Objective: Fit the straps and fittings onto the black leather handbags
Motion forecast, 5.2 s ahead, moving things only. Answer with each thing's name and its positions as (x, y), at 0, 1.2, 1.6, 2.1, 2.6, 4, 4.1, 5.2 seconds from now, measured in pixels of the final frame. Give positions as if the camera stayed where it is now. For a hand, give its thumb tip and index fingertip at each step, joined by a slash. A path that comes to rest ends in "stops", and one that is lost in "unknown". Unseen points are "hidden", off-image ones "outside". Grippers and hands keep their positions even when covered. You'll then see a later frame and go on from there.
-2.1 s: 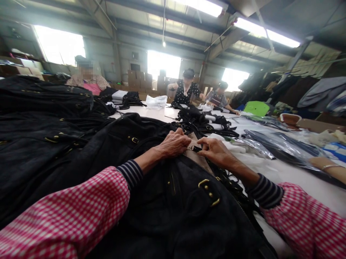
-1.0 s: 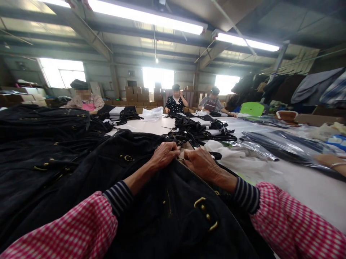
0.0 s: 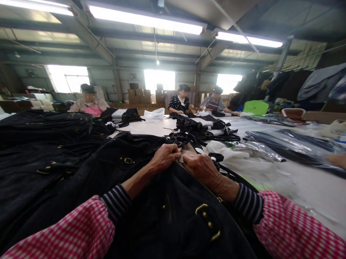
left hand: (179, 155)/(177, 158) (177, 159)/(180, 161) (176, 161)/(181, 161) (175, 160)/(180, 158) (177, 160)/(181, 158) (174, 158)/(180, 158) (175, 158)/(179, 159) (183, 150)/(181, 151)
right hand: (181, 163)/(184, 162) (183, 160)/(181, 157) (181, 159)/(179, 157) (181, 160)/(180, 159) (182, 161)/(179, 159) (180, 159)/(179, 157) (181, 159)/(180, 158) (196, 154)/(196, 159)

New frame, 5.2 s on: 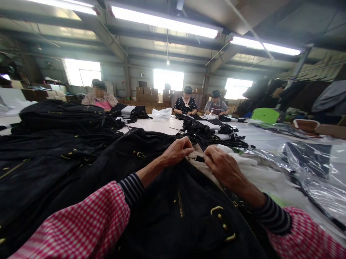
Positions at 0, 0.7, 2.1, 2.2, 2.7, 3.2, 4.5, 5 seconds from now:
black leather handbag with gold buckles: (187, 209) (186, 203) (186, 207) (186, 206) (187, 204) (191, 208) (195, 203) (186, 177)
thin black strap with metal clasp: (200, 159) (201, 159) (201, 163) (200, 163) (204, 163) (206, 163) hidden hidden
left hand: (194, 150)/(191, 151) (194, 152)/(193, 152) (195, 152)/(194, 154) (195, 153)/(193, 154) (195, 153)/(193, 156) (184, 174)/(196, 181) (202, 169)/(206, 158) unknown
right hand: (206, 155)/(205, 160) (204, 143)/(205, 145) (195, 150)/(197, 152) (196, 150)/(197, 154) (195, 152)/(197, 156) (234, 172)/(221, 167) (218, 156)/(212, 156) (195, 136)/(190, 131)

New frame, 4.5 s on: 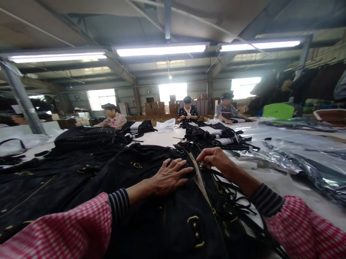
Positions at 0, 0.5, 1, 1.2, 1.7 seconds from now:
black leather handbag with gold buckles: (181, 209) (183, 186) (186, 188) (189, 189) (189, 199)
right hand: (203, 162)/(198, 162) (189, 144)/(184, 140) (187, 143)/(184, 142) (191, 148)/(189, 149) (210, 187)/(209, 189)

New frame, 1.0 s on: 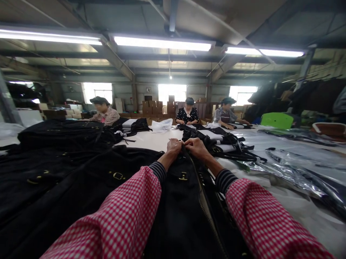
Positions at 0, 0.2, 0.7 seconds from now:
black leather handbag with gold buckles: (181, 205) (185, 209) (189, 241)
right hand: (186, 147)/(182, 146) (191, 156)/(189, 157) (221, 223)/(219, 224)

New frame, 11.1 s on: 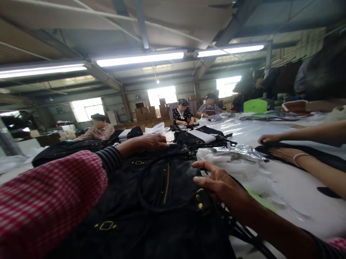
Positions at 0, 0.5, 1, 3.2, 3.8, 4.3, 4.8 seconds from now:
black leather handbag with gold buckles: (157, 201) (169, 199) (177, 204) (174, 210) (171, 207) (160, 210) (159, 213)
left hand: (169, 146)/(167, 148) (187, 151)/(183, 156) (193, 150)/(190, 149) (195, 173)/(207, 181) (193, 181)/(194, 184) (172, 171)/(163, 174) (171, 184)/(170, 182)
right hand: (195, 183)/(194, 173) (199, 159)/(201, 164) (192, 162)/(189, 161) (234, 233)/(235, 235) (203, 189)/(192, 189) (199, 195)/(196, 197) (193, 172)/(188, 174)

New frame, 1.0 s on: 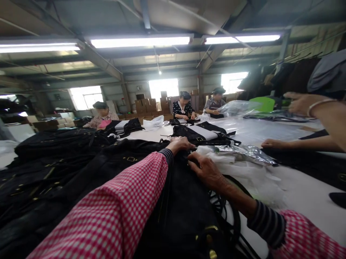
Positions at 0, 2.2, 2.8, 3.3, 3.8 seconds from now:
black leather handbag with gold buckles: (170, 209) (164, 227) (161, 222) (146, 225) (144, 227)
left hand: (193, 148)/(189, 146) (194, 178)/(208, 189) (191, 188)/(191, 192) (165, 176)/(154, 178) (163, 190)/(162, 187)
right hand: (190, 162)/(188, 161) outside (202, 199)/(189, 198) (197, 204)/(193, 206) (191, 175)/(185, 176)

